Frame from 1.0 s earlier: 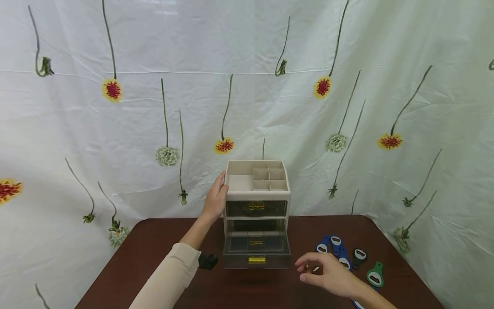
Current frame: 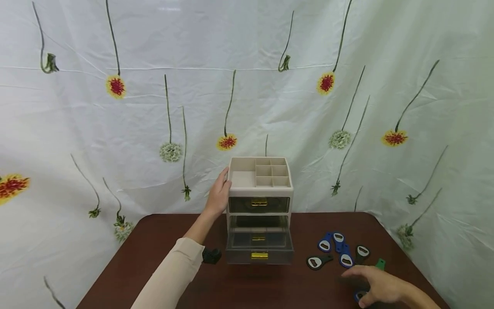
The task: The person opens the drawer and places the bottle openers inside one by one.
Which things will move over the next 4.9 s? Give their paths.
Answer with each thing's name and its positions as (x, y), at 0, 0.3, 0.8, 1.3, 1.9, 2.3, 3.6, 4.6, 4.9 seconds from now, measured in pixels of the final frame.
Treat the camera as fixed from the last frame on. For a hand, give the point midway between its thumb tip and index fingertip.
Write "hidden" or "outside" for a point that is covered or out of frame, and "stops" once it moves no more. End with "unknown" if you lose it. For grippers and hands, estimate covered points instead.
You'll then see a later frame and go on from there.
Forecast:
blue bottle opener: (361, 296) (361, 294) (358, 289) (345, 263) (302, 228) (270, 227) (244, 231) stops
right hand: (341, 287) (344, 294) (340, 289) (326, 264) (284, 231) (253, 232) (230, 231) (278, 219) (289, 221)

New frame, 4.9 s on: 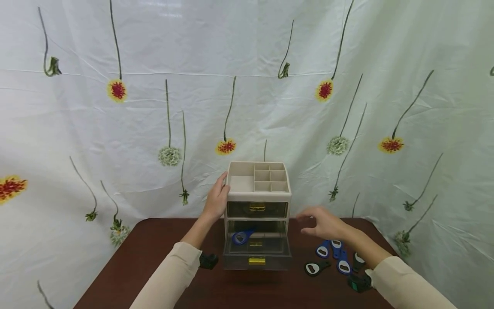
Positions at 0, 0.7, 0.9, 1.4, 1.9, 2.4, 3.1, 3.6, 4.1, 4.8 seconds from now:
black bottle opener: (316, 268) (316, 268) (316, 268) (313, 265) (311, 255) (312, 243) (295, 227) (262, 237) (256, 243) (255, 242)
right hand: (287, 225) (296, 251) (295, 257) (297, 267) (294, 257) (295, 246) (277, 231) (247, 241) (244, 239) (271, 225)

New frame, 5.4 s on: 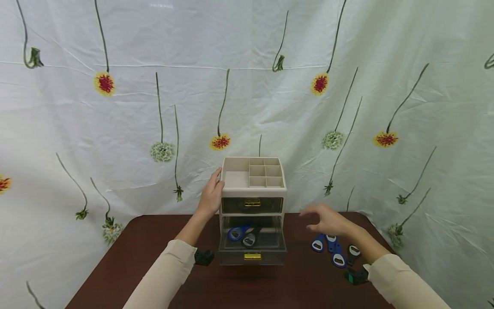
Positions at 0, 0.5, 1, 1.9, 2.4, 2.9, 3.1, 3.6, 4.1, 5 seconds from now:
blue bottle opener: (318, 244) (318, 244) (318, 244) (317, 243) (314, 242) (315, 234) (316, 229) (311, 220) (292, 224) (263, 236)
right hand: (293, 221) (302, 229) (313, 241) (304, 246) (301, 244) (302, 235) (302, 231) (296, 224) (276, 228) (248, 239)

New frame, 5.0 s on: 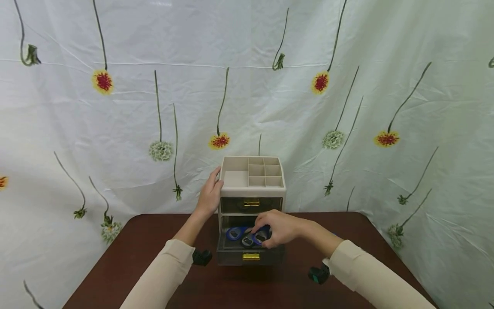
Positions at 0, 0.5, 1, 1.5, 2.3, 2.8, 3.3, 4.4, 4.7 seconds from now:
translucent drawer with gold handle: (251, 250) (251, 250) (251, 250) (251, 250) (251, 250) (252, 247) (252, 244) (250, 233) (250, 230)
right hand: (247, 239) (252, 229) (249, 234) (248, 259) (241, 264) (243, 254) (242, 250) (242, 234) (242, 231)

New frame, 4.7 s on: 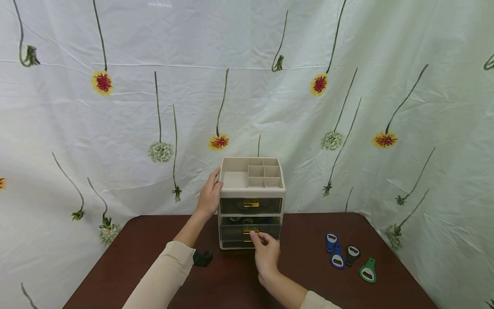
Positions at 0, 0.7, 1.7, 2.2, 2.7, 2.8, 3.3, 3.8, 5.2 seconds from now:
right hand: (242, 232) (241, 229) (241, 227) (241, 224) (242, 225) (242, 226) (245, 236) (243, 238) (243, 244)

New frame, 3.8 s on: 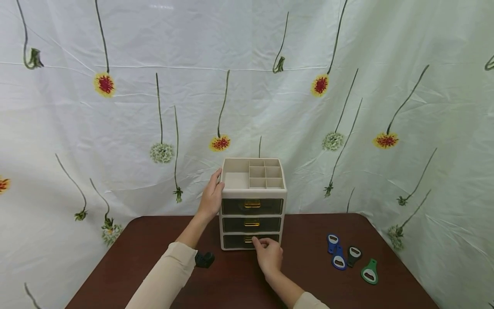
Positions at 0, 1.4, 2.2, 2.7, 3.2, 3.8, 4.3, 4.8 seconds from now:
translucent drawer with gold handle: (251, 242) (251, 245) (252, 250) (252, 253) (252, 257) (252, 262) stops
right hand: (245, 239) (244, 245) (244, 251) (244, 254) (245, 259) (245, 265) (247, 271) (247, 276)

